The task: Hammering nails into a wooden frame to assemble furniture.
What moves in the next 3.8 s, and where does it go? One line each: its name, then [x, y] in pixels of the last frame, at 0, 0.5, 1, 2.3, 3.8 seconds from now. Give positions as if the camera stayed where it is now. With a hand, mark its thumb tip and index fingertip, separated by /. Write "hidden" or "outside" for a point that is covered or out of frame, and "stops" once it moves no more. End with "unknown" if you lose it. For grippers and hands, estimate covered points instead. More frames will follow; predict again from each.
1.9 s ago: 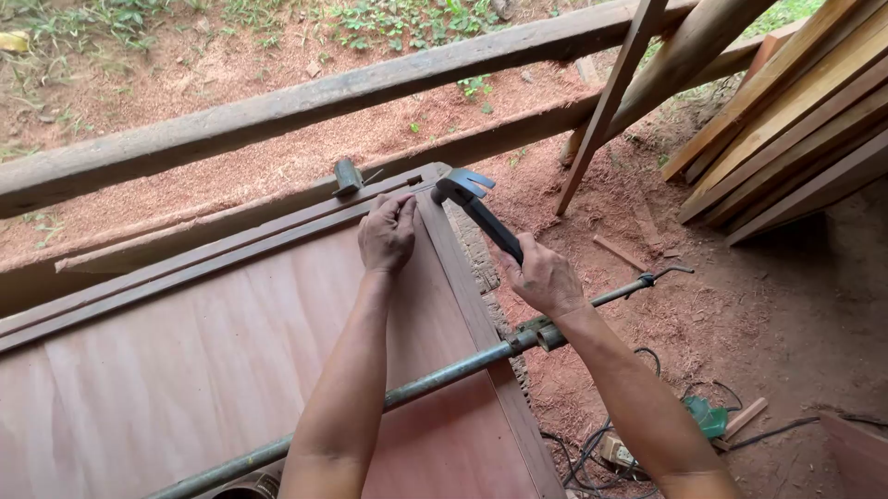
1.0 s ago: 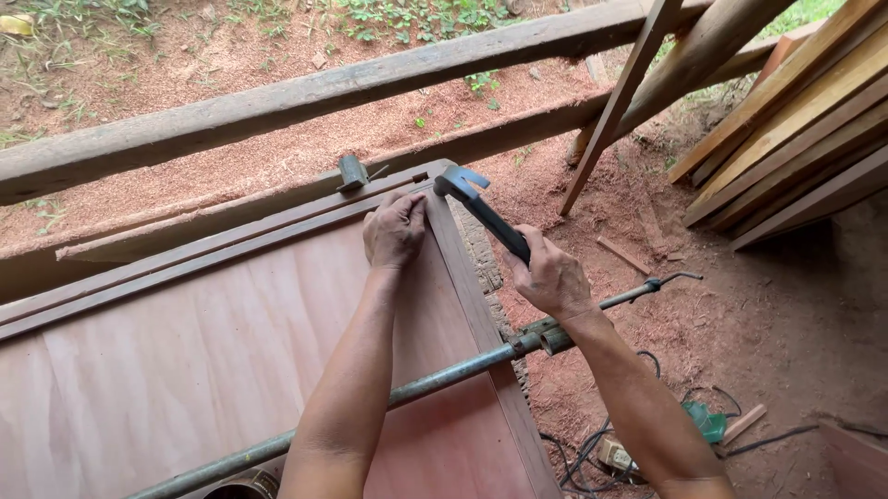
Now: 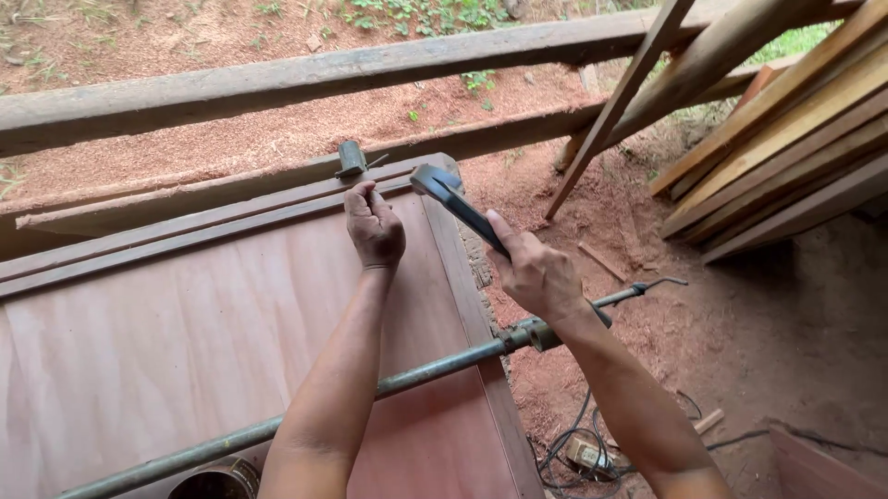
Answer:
claw hammer with black handle: [463, 209] [460, 204] [481, 187] [467, 206] outside
left hand: [371, 199]/[372, 189] [372, 196]/[371, 186] [376, 196]/[376, 187] [380, 190]/[378, 179] outside
right hand: [493, 252]/[499, 208] [487, 245]/[496, 197] [507, 233]/[517, 190] [500, 251]/[501, 208] outside

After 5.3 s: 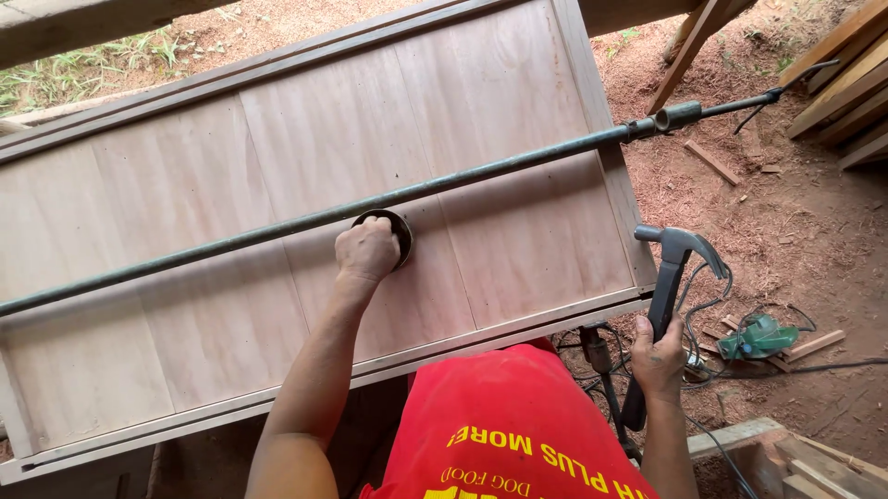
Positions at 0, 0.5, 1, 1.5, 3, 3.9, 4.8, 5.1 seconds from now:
claw hammer with black handle: [666, 288] [671, 288] [671, 286] [668, 283] [675, 279] [651, 298] stops
small nail: hidden [384, 221] [385, 218] [380, 218] [383, 226] [571, 137] [580, 131] [580, 131]
left hand: [387, 232]/[383, 236] [378, 216]/[379, 214] [377, 214]/[379, 213] [378, 217]/[380, 215] [380, 232]/[387, 224] [569, 136]/[569, 134] [577, 138]/[581, 136] [575, 140]/[581, 136]
right hand: [641, 319]/[663, 311] [644, 319]/[663, 313] [644, 316]/[663, 312] [642, 316]/[656, 311] [648, 313]/[662, 309] [628, 341]/[661, 320] stops

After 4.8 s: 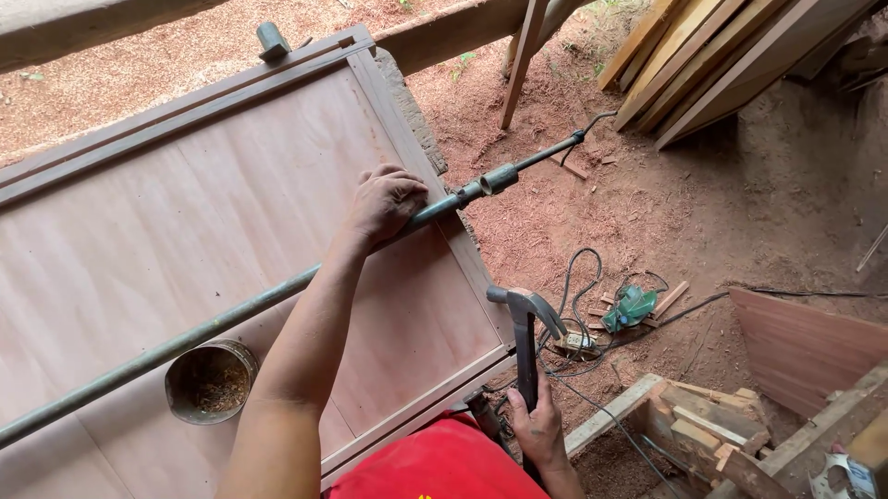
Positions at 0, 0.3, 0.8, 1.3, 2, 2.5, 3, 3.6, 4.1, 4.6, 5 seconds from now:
claw hammer with black handle: [526, 345] [526, 344] [506, 289] [493, 247] [508, 229] [522, 244] [500, 236] [460, 233] [486, 240] [514, 350] [511, 351]
left hand: [420, 200]/[425, 196] [419, 200]/[425, 195] [421, 201]/[425, 195] [418, 202]/[424, 198] [386, 185]/[398, 158] [389, 193]/[393, 145] [393, 191]/[404, 156] [392, 186]/[403, 152] [378, 183]/[386, 153] [188, 397]/[186, 385] [205, 405]/[200, 396]
right hand: [512, 391]/[535, 363] [512, 391]/[534, 362] [508, 343]/[529, 309] [500, 307]/[514, 269] [510, 303]/[539, 262] [513, 315]/[542, 279] [495, 302]/[518, 268] [477, 292]/[489, 253] [492, 300]/[515, 265] [503, 399]/[522, 378] [500, 395]/[513, 385]

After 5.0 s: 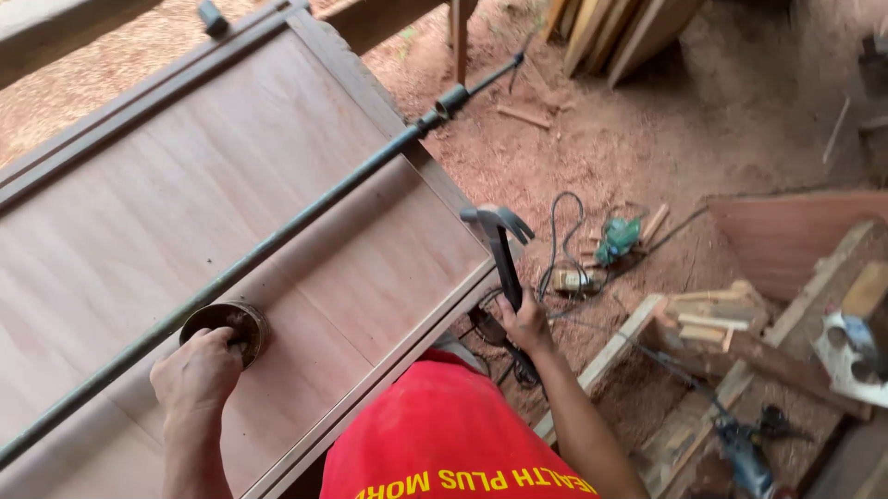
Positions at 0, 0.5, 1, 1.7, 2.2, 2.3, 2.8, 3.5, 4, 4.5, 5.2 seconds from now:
claw hammer with black handle: [502, 258] [507, 254] [507, 254] [509, 253] [507, 251] [512, 253] [507, 248] [518, 255] [515, 257] [517, 262] [518, 267]
small nail: hidden hidden hidden [226, 329] [213, 332] [223, 328] [189, 309] [382, 289] [414, 319] [434, 304] [482, 263]
left hand: [237, 348]/[231, 344] [221, 338]/[214, 345] [218, 329]/[206, 328] [225, 337]/[224, 330] [204, 346]/[209, 332] [208, 343]/[215, 329] [181, 326]/[180, 321] [381, 286]/[378, 286] [412, 323]/[411, 318] [431, 313]/[433, 303] [478, 270]/[482, 263]
right hand: [501, 298]/[512, 288] [501, 292]/[512, 284] [497, 291]/[509, 284] [500, 296]/[511, 287] [496, 296]/[508, 286] [498, 297]/[508, 288] [517, 289]/[534, 276] [511, 296]/[513, 291] [507, 296]/[509, 295] [507, 301]/[509, 299] [514, 310]/[517, 296]

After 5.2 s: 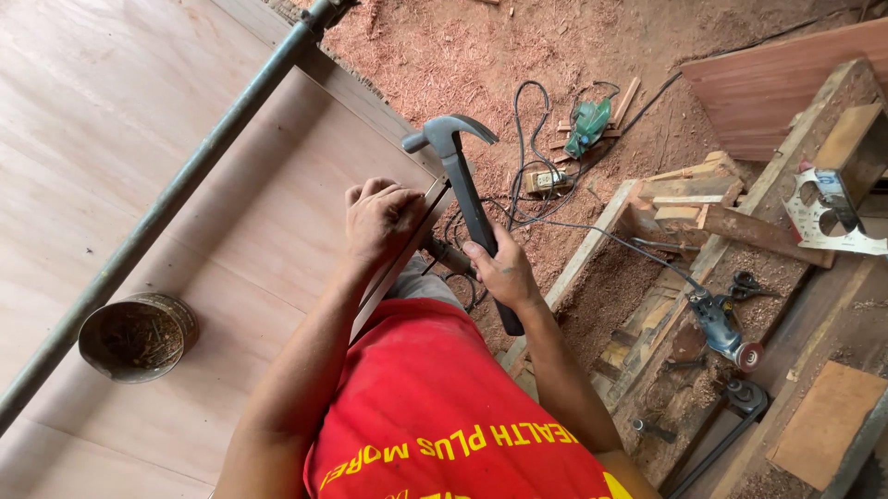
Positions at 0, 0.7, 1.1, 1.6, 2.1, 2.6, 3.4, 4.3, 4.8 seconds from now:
claw hammer with black handle: [466, 194] [506, 233] [510, 237] [503, 241] [492, 244] [486, 248] [509, 260] [563, 242] [529, 224]
left hand: [419, 206]/[422, 197] [425, 202]/[426, 197] [424, 199]/[426, 191] [431, 204]/[429, 197] [432, 206]/[427, 195] [395, 280]/[387, 223] [388, 272]/[390, 225] stops
right hand: [467, 245]/[470, 227] [497, 291]/[503, 267] [500, 294]/[504, 275] [500, 298]/[514, 266] [494, 304]/[515, 266] [489, 303]/[506, 264] [494, 305]/[508, 279] [516, 295]/[536, 272] [504, 289]/[520, 263]

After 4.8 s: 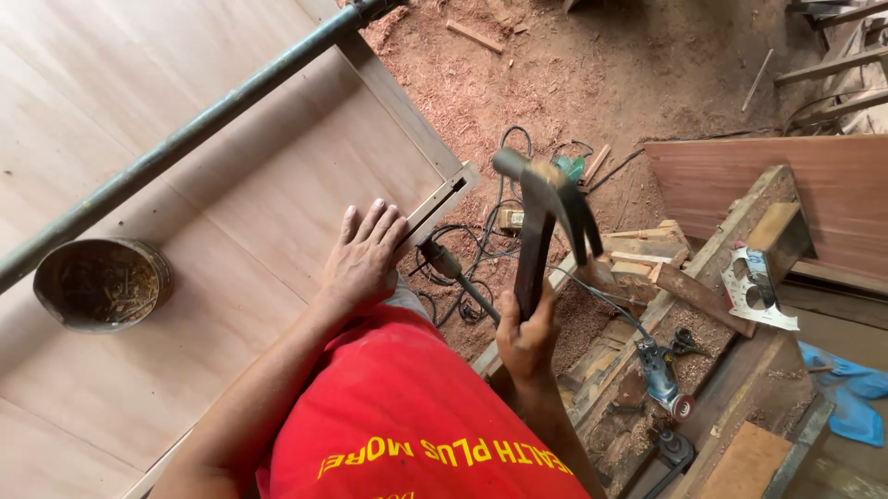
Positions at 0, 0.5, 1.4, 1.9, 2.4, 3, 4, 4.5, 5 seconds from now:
claw hammer with black handle: [537, 238] [474, 241] [488, 225] [487, 231] [492, 247] [458, 175] outside outside outside
small nail: hidden hidden hidden hidden [66, 263] [82, 298] outside outside outside
left hand: [390, 260]/[400, 218] [389, 272]/[404, 218] [70, 277]/[87, 270] [117, 262]/[123, 259] [73, 274]/[61, 254] [64, 296]/[62, 285] outside outside outside
right hand: [505, 295]/[522, 273] [488, 291]/[507, 268] [479, 279]/[494, 270] [478, 283]/[493, 283] [487, 297]/[502, 284] [455, 234]/[458, 234] [333, 55]/[336, 48] outside outside

